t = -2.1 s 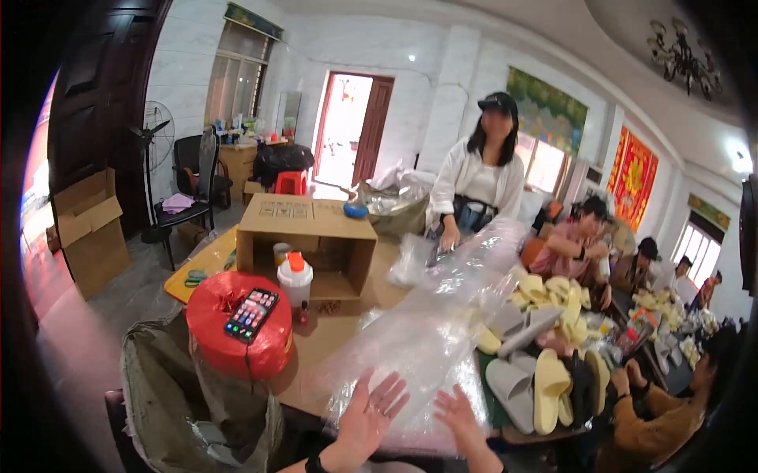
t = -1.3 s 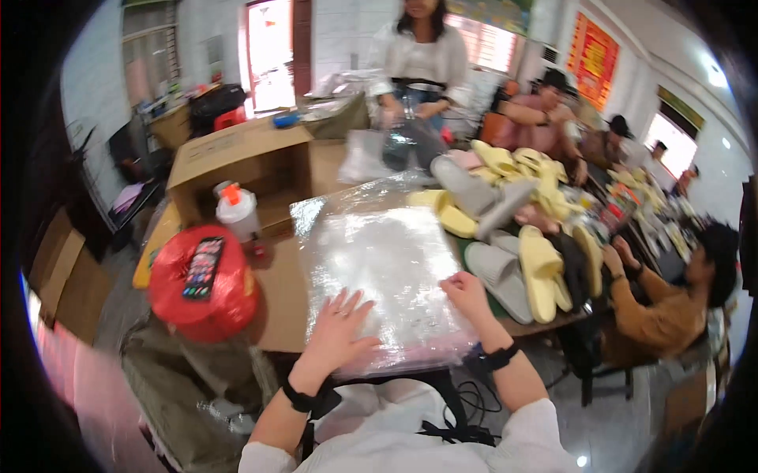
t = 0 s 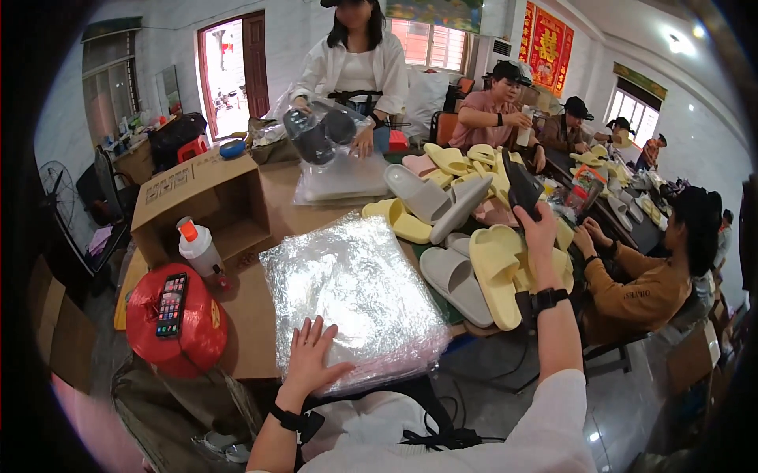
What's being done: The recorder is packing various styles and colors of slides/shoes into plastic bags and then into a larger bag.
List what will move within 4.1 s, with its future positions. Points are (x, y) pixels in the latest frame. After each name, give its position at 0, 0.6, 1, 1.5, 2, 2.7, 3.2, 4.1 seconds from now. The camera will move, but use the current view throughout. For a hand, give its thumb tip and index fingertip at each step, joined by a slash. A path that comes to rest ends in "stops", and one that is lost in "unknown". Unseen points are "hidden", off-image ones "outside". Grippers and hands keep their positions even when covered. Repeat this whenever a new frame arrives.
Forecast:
pair of black slides: (522, 189) (466, 167) (367, 296) (361, 302) (373, 283) (496, 334) (414, 383) (341, 294)
left hand: (351, 367)/(333, 329) (351, 367)/(332, 329) (354, 366)/(334, 328) (355, 368)/(336, 336) (345, 369)/(336, 336) (342, 336)/(341, 329) (350, 326)/(349, 320) (348, 358)/(343, 334)
right hand: (518, 209)/(534, 207) (473, 197)/(488, 188) (363, 341)/(369, 322) (364, 310)/(367, 275) (385, 279)/(393, 270) (501, 336)/(508, 318) (426, 379)/(433, 368) (344, 305)/(359, 282)

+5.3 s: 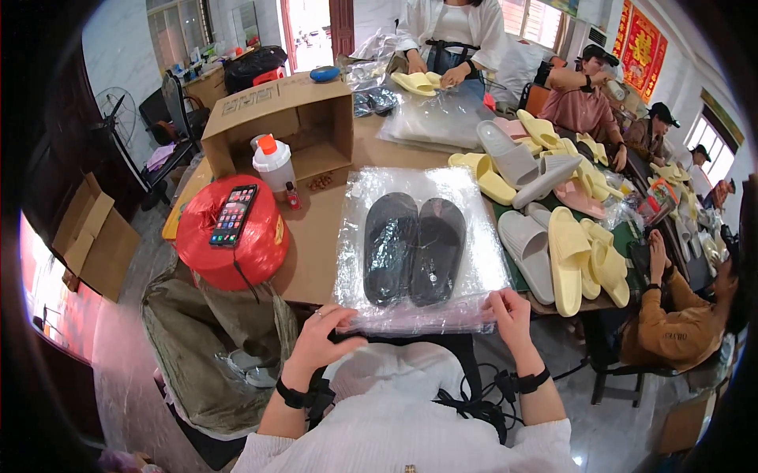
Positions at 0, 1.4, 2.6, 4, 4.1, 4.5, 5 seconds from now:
pair of black slides: (413, 251) (413, 241) (410, 245) (401, 238) (391, 215) (129, 311) hidden
clear plastic bag: (416, 251) (418, 238) (413, 242) (403, 238) (397, 211) (130, 298) hidden
left hand: (359, 332)/(355, 317) (366, 280)/(354, 272) (387, 281)/(382, 272) (381, 306)/(367, 277) (366, 305)/(348, 276) (180, 333)/(163, 340) (221, 322)/(194, 316)
right hand: (492, 295)/(488, 301) (430, 284)/(447, 255) (431, 286)/(447, 256) (433, 324)/(445, 273) (439, 322)/(446, 275) (428, 317)/(435, 274) (429, 317)/(436, 277)

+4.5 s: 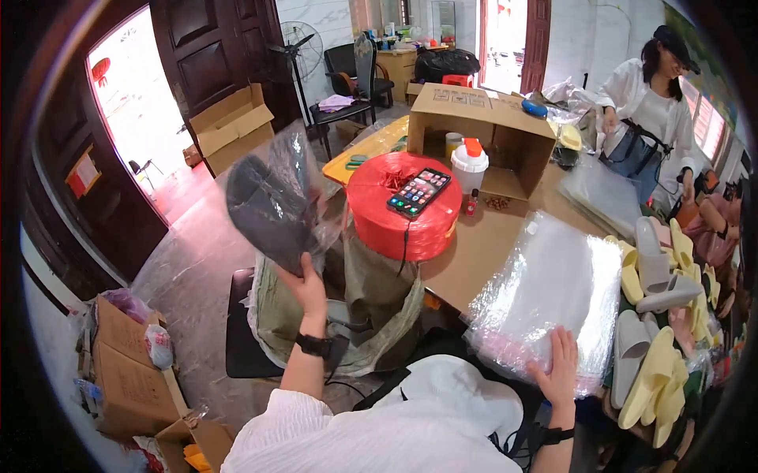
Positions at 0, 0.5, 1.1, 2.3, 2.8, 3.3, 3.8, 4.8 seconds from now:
pair of black slides: hidden hidden hidden (668, 343) (664, 286) (560, 312) (575, 304) (607, 416)
left hand: (310, 256)/(286, 252) (352, 269)/(330, 250) (520, 346)/(533, 325) (519, 348)/(530, 324) (518, 347)/(529, 324) (523, 349)/(529, 329) (521, 354)/(534, 324) (518, 375)/(537, 331)
right hand: (530, 366)/(556, 333) (530, 367)/(556, 336) (598, 366)/(617, 354) (669, 341)/(677, 339) (669, 310)/(686, 290) (558, 307)/(563, 305) (572, 296)/(579, 303) (601, 428)/(614, 417)

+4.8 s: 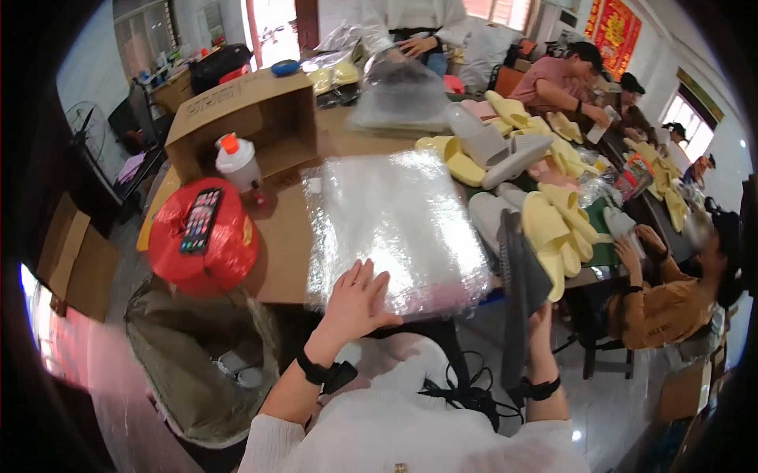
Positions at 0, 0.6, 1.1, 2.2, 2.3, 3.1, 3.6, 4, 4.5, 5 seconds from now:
pair of black slides: (521, 296) (465, 305) (512, 290) (440, 343) (438, 344) (392, 243) (386, 218) (390, 229) stops
left hand: (397, 323)/(384, 274) (392, 288)/(389, 271) (380, 254)/(383, 252) (388, 289)/(392, 267) (388, 285)/(390, 265) (406, 290)/(422, 267) (339, 289)/(341, 256) (315, 292)/(316, 265) (316, 302)/(330, 293) (335, 300)/(336, 296)
right hand: (525, 308)/(530, 292) (483, 308)/(482, 300) (522, 305)/(522, 289) (456, 345)/(463, 338) (456, 348)/(462, 341) (391, 251)/(399, 249) (383, 250)/(393, 223) (474, 286)/(467, 264) (466, 295)/(463, 292) (469, 272)/(469, 273)

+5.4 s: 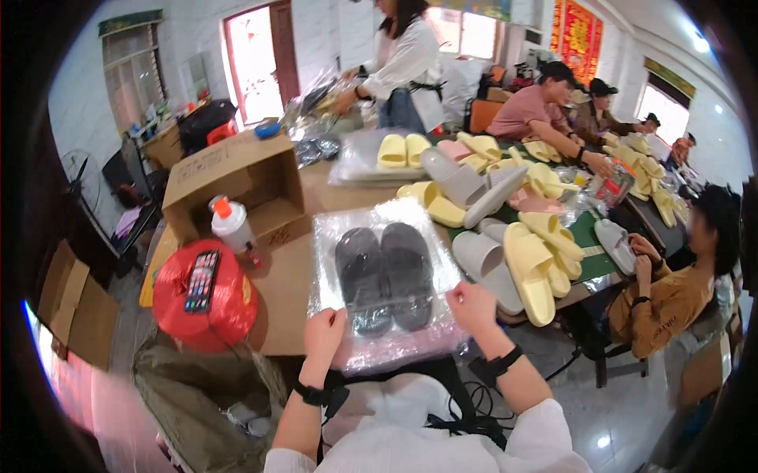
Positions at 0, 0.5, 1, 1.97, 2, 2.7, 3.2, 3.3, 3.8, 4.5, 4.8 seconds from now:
pair of black slides: (385, 278) (380, 276) (379, 276) (374, 268) (377, 269) (129, 377) hidden hidden hidden hidden hidden
pair of yellow slides: (533, 271) (533, 271) (533, 271) (533, 271) (533, 271) (533, 271) (533, 271) (533, 271) (533, 271) (537, 220) (504, 168)
clear plastic bag: (385, 278) (385, 274) (386, 273) (370, 272) (374, 273) (132, 375) hidden hidden hidden hidden hidden
left hand: (341, 311)/(334, 321) (340, 312)/(332, 318) (358, 311)/(333, 300) (361, 342)/(359, 320) (367, 342)/(363, 322) (176, 399)/(161, 405) (223, 383)/(197, 376) (234, 359)/(214, 348) (383, 337)/(377, 311) stops
right hand: (451, 294)/(456, 295) (406, 298)/(416, 293) (406, 298)/(417, 293) (405, 314)/(409, 298) (408, 313)/(413, 296) (424, 296)/(425, 289) (421, 310)/(425, 300) (414, 311)/(418, 301) (487, 284)/(501, 269) (536, 210)/(548, 194) (525, 162)/(535, 147)

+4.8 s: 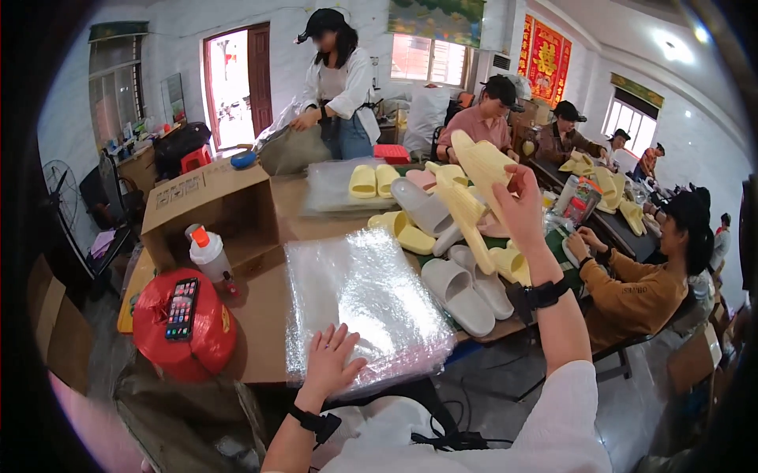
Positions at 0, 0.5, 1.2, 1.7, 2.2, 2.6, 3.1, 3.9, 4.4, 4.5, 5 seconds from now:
pair of yellow slides: (476, 195) (362, 280) (353, 313) (360, 311) (375, 319) (377, 315) (384, 303) (464, 336) (440, 348) stops
left hand: (365, 362)/(355, 336) (367, 358)/(359, 332) (363, 360)/(355, 335) (369, 359)/(360, 336) (364, 360)/(356, 336) (368, 359)/(356, 333) (371, 376)/(361, 340) (375, 377)/(369, 346) stops
right hand: (497, 188)/(506, 173) (360, 265)/(369, 246) (341, 329)/(344, 308) (358, 308)/(371, 307) (372, 314)/(389, 317) (378, 312)/(393, 314) (397, 300)/(406, 311) (470, 340)/(464, 333) (451, 346)/(445, 343) stops

